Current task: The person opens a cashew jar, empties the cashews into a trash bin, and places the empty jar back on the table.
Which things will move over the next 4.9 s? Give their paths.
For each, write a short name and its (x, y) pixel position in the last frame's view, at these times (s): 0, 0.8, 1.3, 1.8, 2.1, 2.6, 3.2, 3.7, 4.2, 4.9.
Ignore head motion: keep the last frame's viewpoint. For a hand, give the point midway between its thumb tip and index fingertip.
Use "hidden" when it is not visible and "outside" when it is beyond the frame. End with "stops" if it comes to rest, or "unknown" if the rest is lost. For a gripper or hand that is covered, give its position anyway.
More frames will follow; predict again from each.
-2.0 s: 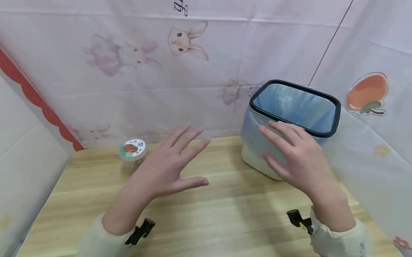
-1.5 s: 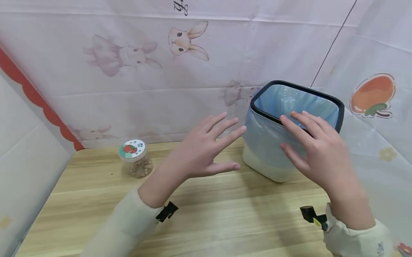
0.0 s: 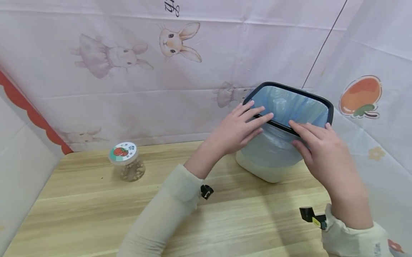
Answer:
trash bin with blue liner and black rim: (283, 131) (284, 133) (278, 133) (265, 134) (257, 134) (242, 135) (226, 136) (213, 136) (205, 135) (195, 135)
left hand: (264, 124) (260, 118) (256, 121) (246, 125) (239, 126) (225, 130) (210, 136) (198, 137) (189, 137) (178, 136)
right hand: (287, 135) (290, 134) (287, 136) (276, 137) (271, 137) (258, 139) (243, 141) (232, 137) (224, 135) (215, 132)

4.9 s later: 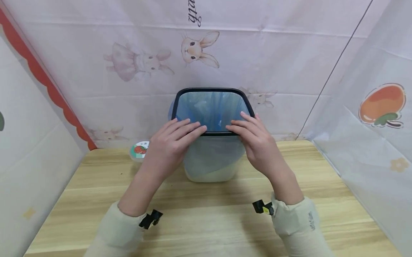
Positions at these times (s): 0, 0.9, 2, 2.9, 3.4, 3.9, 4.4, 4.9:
clear plastic jar of cashews: (140, 162) (140, 162) (140, 162) (140, 162) (150, 162) (148, 163) (146, 165) (146, 171)
round jar lid with colorful label: (140, 150) (140, 150) (140, 150) (140, 150) (145, 151) (141, 153) (136, 156) (135, 161)
left hand: (196, 133) (189, 127) (144, 136) (144, 146) (151, 150) (149, 150) (146, 153) (148, 157)
right hand: (231, 132) (223, 125) (200, 147) (150, 163) (150, 158) (142, 162) (140, 166) (140, 170)

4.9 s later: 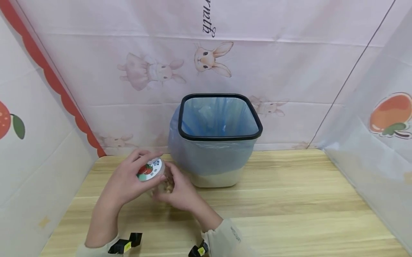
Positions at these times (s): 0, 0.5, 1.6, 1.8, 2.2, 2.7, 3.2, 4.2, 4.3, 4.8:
clear plastic jar of cashews: (162, 181) (172, 185) (197, 194) (201, 196) (209, 197) (214, 196) (217, 200) (213, 201) stops
round jar lid with colorful label: (150, 170) (154, 176) (177, 187) (180, 188) (191, 191) (198, 193) (199, 197) stops
left hand: (161, 165) (168, 172) (188, 183) (191, 183) (199, 187) (206, 188) (210, 196) (206, 190) stops
right hand: (152, 177) (164, 181) (191, 189) (199, 191) (206, 195) (206, 194) (206, 199) (201, 199) stops

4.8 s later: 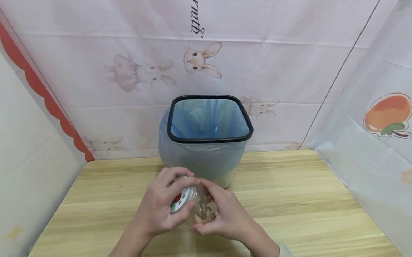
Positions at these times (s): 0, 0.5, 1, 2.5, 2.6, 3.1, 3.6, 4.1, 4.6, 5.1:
left hand: (195, 192) (194, 192) (194, 191) (190, 191) (189, 188) (193, 184) (193, 193) (190, 190) (190, 186) (193, 200)

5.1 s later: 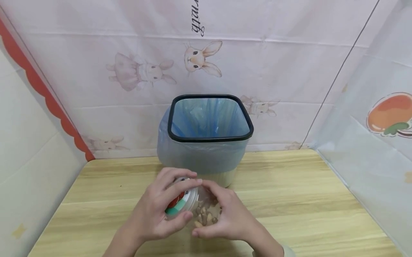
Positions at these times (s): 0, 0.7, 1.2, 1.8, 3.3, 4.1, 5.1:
left hand: (195, 197) (191, 188) (193, 193) (193, 190) (192, 195) (191, 190) (191, 189)

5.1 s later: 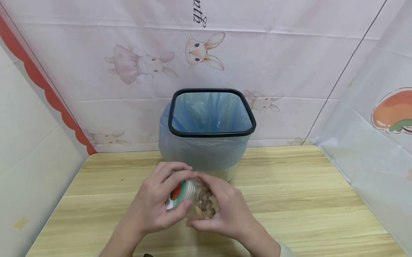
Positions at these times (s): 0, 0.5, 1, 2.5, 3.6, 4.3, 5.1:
round jar lid with colorful label: (176, 194) (176, 199) (174, 197) (175, 197) (174, 196) (165, 180) (144, 169)
left hand: (192, 187) (193, 193) (192, 191) (191, 189) (190, 187) (173, 170) (137, 167)
right hand: (189, 197) (188, 203) (188, 202) (189, 201) (189, 200) (192, 195) (196, 191)

